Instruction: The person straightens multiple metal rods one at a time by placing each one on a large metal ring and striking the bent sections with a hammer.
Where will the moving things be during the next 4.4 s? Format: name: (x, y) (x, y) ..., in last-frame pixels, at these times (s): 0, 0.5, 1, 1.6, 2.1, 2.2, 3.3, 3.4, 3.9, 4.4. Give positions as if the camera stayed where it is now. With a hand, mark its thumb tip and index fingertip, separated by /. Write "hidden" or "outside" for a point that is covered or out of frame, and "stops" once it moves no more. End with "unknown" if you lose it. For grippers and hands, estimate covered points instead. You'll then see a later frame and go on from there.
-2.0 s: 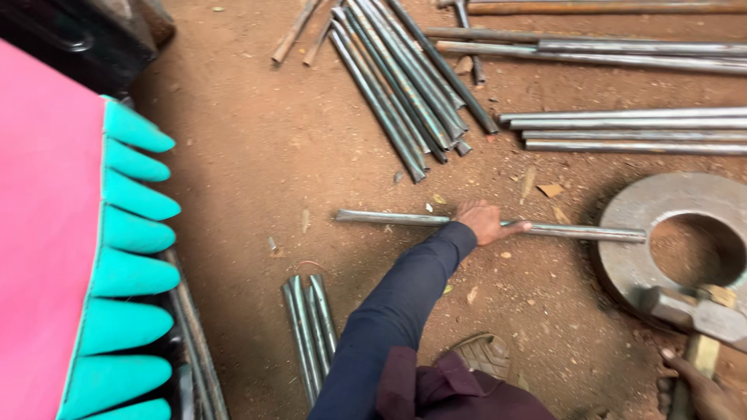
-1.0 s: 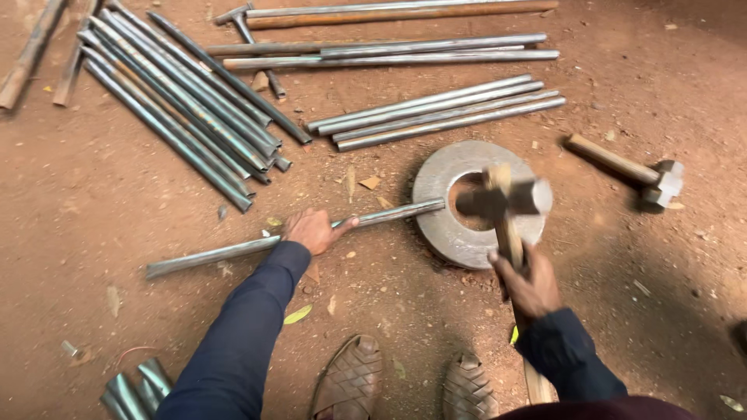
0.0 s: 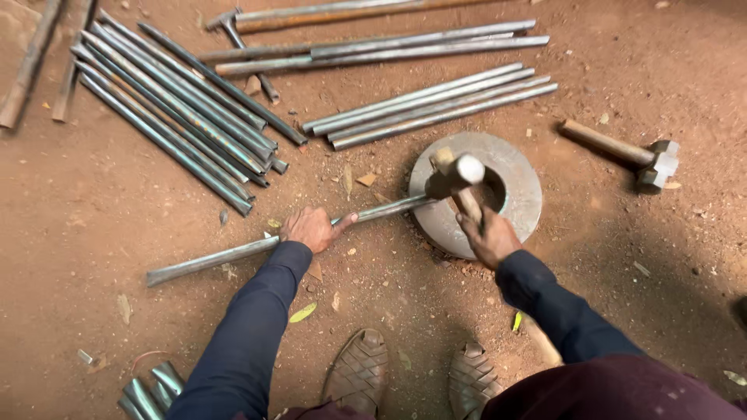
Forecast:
long wooden-handled sledgehammer: (484, 236) (562, 117) (549, 145) (533, 176) (511, 219) (533, 177) (503, 269) stops
left hand: (355, 218)/(319, 241) (355, 216)/(320, 238) (356, 217)/(320, 235) (360, 218)/(322, 231) (357, 220)/(320, 234) (358, 219)/(321, 232) (340, 244)/(320, 234) (342, 238)/(321, 236) (345, 230)/(322, 234) (349, 223)/(313, 238)
right hand: (472, 202)/(472, 206) (545, 124)/(530, 136) (540, 123)/(528, 141) (522, 159)/(514, 177) (498, 188)/(495, 206) (527, 159)/(518, 179) (486, 253)/(491, 262) (487, 251)/(495, 261) (486, 255)/(494, 263) (488, 256)/(497, 258)

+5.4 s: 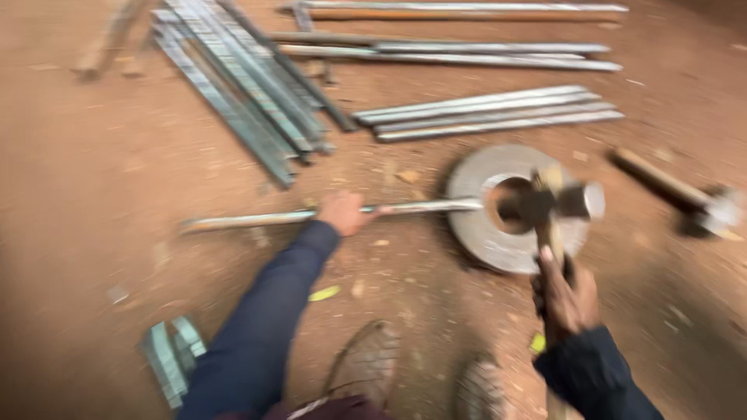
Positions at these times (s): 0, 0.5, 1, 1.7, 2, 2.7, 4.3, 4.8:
steel pipe with flattened ends: (334, 215) (322, 217) (317, 216) (317, 218) (317, 219) (324, 226) (343, 235) (211, 93)
long wooden-handled sledgehammer: (553, 274) (563, 217) (614, 177) (561, 217) (588, 174) (543, 303) (549, 281) (542, 273)
left hand: (389, 212)/(354, 212) (390, 209)/(353, 220) (386, 205)/(347, 218) (385, 207)/(349, 219) (386, 209)/(348, 219) (356, 230)/(345, 217) (282, 256)/(259, 237) (230, 153)/(231, 167)
right hand: (546, 250)/(540, 266) (562, 204)/(561, 203) (615, 165)/(593, 178) (559, 184)/(550, 194) (585, 168)/(567, 182) (544, 279)/(530, 298) (529, 263)/(554, 241) unknown

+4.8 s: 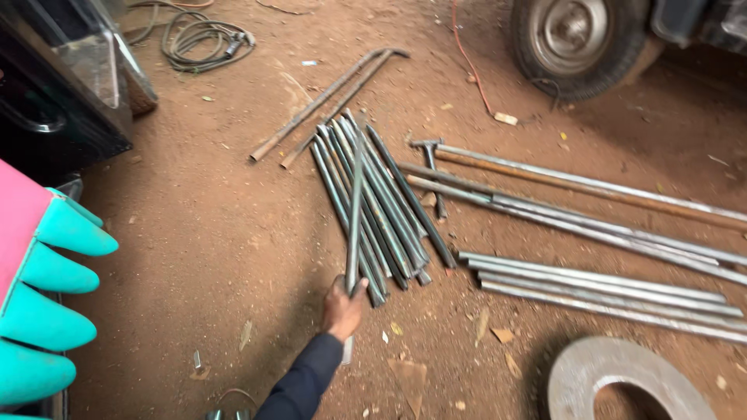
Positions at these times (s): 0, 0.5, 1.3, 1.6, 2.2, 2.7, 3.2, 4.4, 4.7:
steel pipe with flattened ends: (355, 212) (369, 189) stops
long steel pipe with rust streaks: (614, 312) (614, 312) (614, 312) (614, 302) (663, 339) (541, 383) (472, 379) (408, 389) (413, 386)
left hand: (362, 281)/(355, 289) (397, 252)/(371, 231) (500, 292)/(505, 270) (516, 290)/(515, 277) (595, 369)/(582, 343) (421, 396)/(426, 375) (434, 381)/(425, 361) (451, 412)/(428, 397) (444, 391)/(404, 400)

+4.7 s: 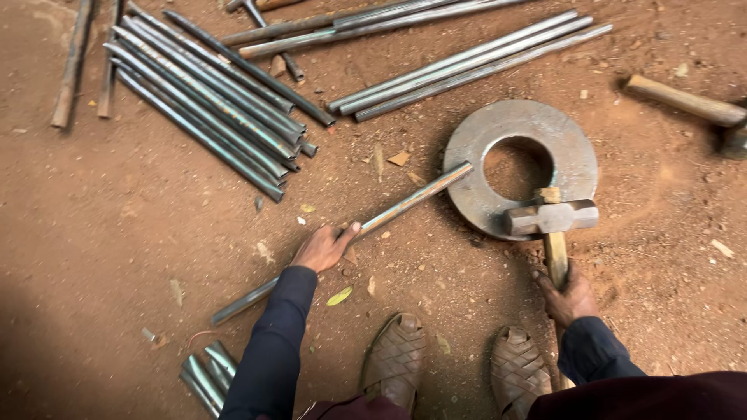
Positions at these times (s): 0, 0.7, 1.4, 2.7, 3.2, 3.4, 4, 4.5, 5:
long steel pipe with rust streaks: (345, 240) (335, 245) (325, 247) (330, 235) (326, 234) (319, 236) (319, 238) (323, 227) (324, 233)
long wooden-handled sledgehammer: (558, 268) (554, 271) (576, 238) (529, 224) (517, 231) (521, 228) (521, 233) (643, 89) (582, 143)
left hand: (355, 229)/(332, 255) (357, 234)/(339, 235) (356, 223)/(337, 250) (361, 228)/(338, 238) (358, 226)/(327, 240) (359, 224)/(326, 237) (360, 224)/(325, 238) (360, 218)/(331, 232) (360, 224)/(331, 243)
right hand: (535, 275)/(559, 259) (531, 277)/(548, 269) (543, 236)/(554, 226) (506, 214)/(520, 203) (492, 221)/(508, 210) (493, 216)/(508, 204) (495, 221)/(512, 203) (608, 118)/(604, 122) (567, 137)/(562, 143)

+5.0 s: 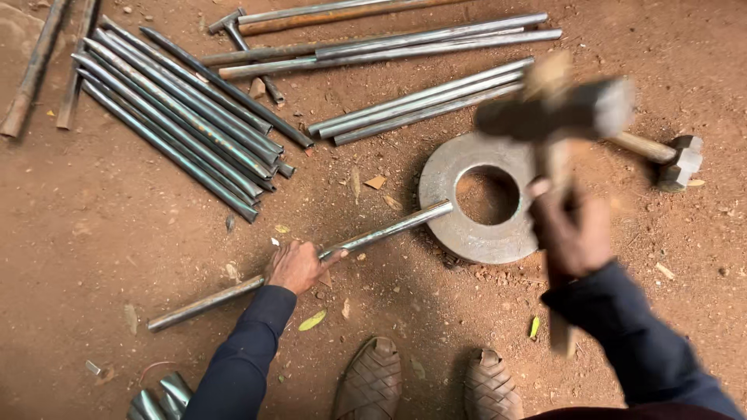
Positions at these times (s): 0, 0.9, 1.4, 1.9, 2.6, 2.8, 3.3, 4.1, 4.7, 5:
long steel pipe with rust streaks: (303, 265) (303, 264) (303, 263) (302, 265) (297, 266) (299, 267) (299, 263) (298, 266) (289, 267) (289, 275)
long wooden-handled sledgehammer: (556, 192) (628, 151) (512, 236) (509, 239) (502, 260) (507, 279) (501, 288) (522, 239) (581, 154) (491, 252)
right hand: (540, 184)/(535, 188) (600, 150)/(591, 157) (491, 222)/(498, 232) (494, 217)/(497, 222) (480, 236)/(489, 247) (485, 264)/(499, 268) (479, 277)/(491, 281) (498, 229)/(494, 237) (559, 160)/(556, 167) (474, 226)/(478, 237)

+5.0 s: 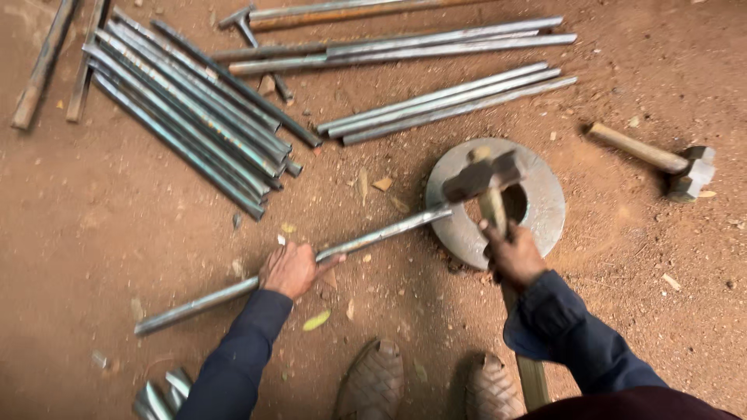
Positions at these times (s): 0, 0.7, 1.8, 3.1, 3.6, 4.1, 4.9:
long steel pipe with rust streaks: (296, 268) (293, 269) (302, 260) (315, 239) (231, 118) (394, 210) (311, 252)
long wooden-handled sledgehammer: (503, 251) (510, 271) (532, 278) (535, 288) (563, 305) (563, 305) (544, 278)
left hand: (344, 254)/(310, 261) (339, 258)/(308, 262) (334, 249)/(312, 256) (320, 251)/(296, 245) (281, 134)/(290, 137) (366, 214)/(358, 227) (365, 236)/(332, 255)
right hand: (486, 223)/(490, 234) (490, 250)/(494, 264) (511, 266)/(515, 267) (527, 280)/(538, 278) (446, 207)/(458, 166) (437, 208)/(424, 188) (521, 267)/(537, 261)

